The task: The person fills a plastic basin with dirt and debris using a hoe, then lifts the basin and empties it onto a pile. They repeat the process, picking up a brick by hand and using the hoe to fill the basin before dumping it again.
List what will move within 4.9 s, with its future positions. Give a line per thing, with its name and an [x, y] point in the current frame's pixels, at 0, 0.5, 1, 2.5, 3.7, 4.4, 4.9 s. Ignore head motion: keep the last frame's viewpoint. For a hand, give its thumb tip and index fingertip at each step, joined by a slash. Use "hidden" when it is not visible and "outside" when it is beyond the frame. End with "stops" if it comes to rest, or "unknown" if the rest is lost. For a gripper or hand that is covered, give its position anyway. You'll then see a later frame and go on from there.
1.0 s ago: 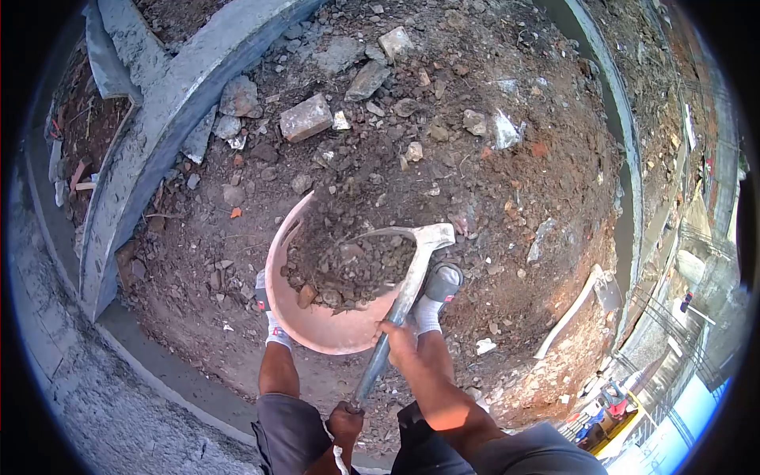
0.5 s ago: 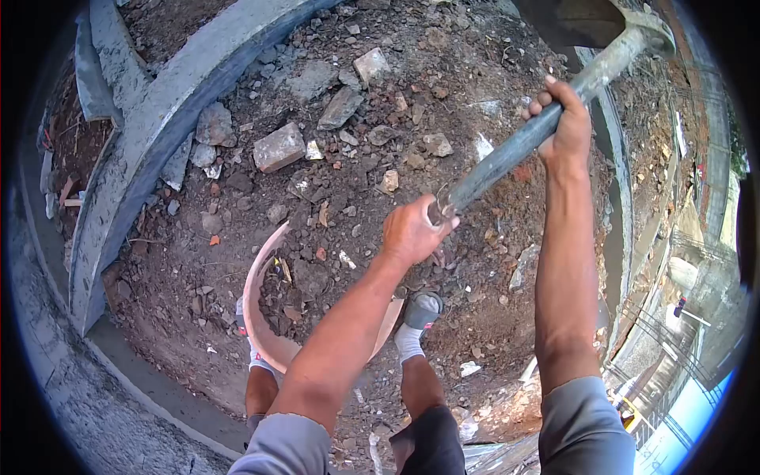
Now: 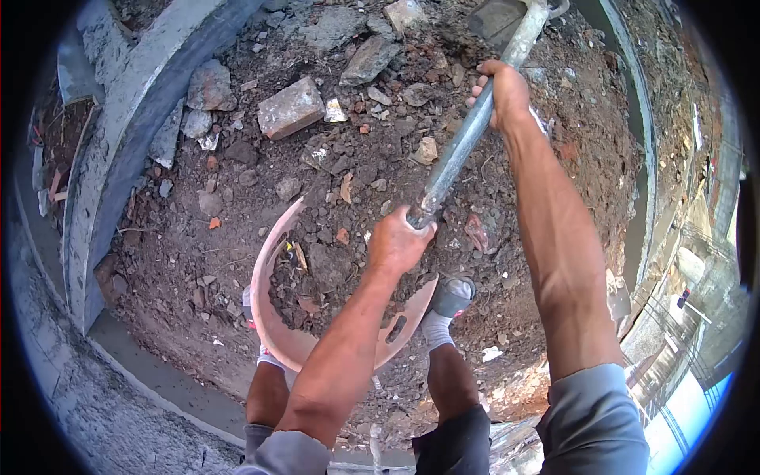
metal-handled hoe: [496, 85] [423, 306] [621, 153] [558, 119] [456, 312] [402, 217] [412, 363]
left hand: [432, 233]/[414, 227] [370, 421]/[354, 416] [434, 293]/[406, 284] [452, 314]/[431, 301] [397, 421]/[379, 417] [340, 369]/[315, 360] [392, 460]/[376, 456]
right hand: [483, 71]/[483, 75] [395, 325]/[395, 324] [562, 152]/[560, 160] [499, 159]/[503, 159] [411, 355]/[416, 351] [375, 213]/[376, 219] [388, 394]/[391, 391]

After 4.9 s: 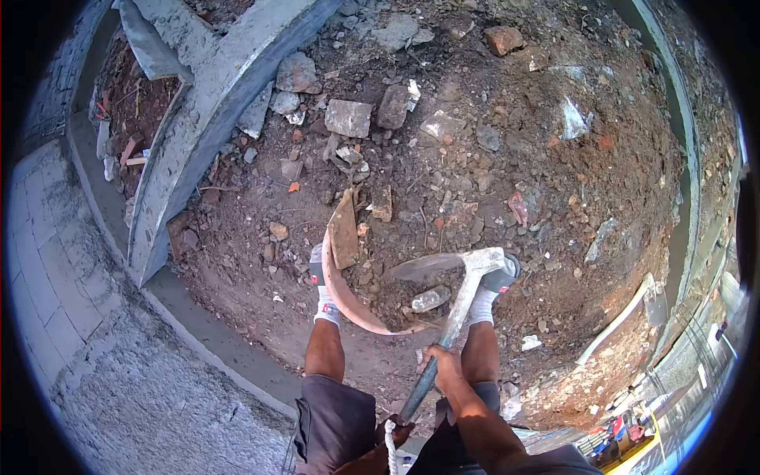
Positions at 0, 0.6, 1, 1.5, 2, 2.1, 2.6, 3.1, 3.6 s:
metal-handled hoe: [455, 321] [377, 159] [394, 230] [408, 336] [513, 386] [508, 388] [427, 404] [442, 405] hidden
left hand: [419, 420]/[405, 416] [326, 264]/[312, 256] [359, 343]/[342, 335] [377, 426]/[363, 423] [421, 422]/[412, 409] [424, 403]/[417, 395] [406, 396]/[398, 390] [366, 322]/[350, 308] [318, 208]/[314, 213]
right hand: [429, 344]/[432, 342] [388, 149]/[388, 154] [388, 220]/[389, 223] [384, 357]/[385, 357] [486, 376]/[486, 377] [491, 379]/[489, 379] [401, 418]/[405, 416] [451, 371]/[454, 368] [465, 291]/[451, 291]

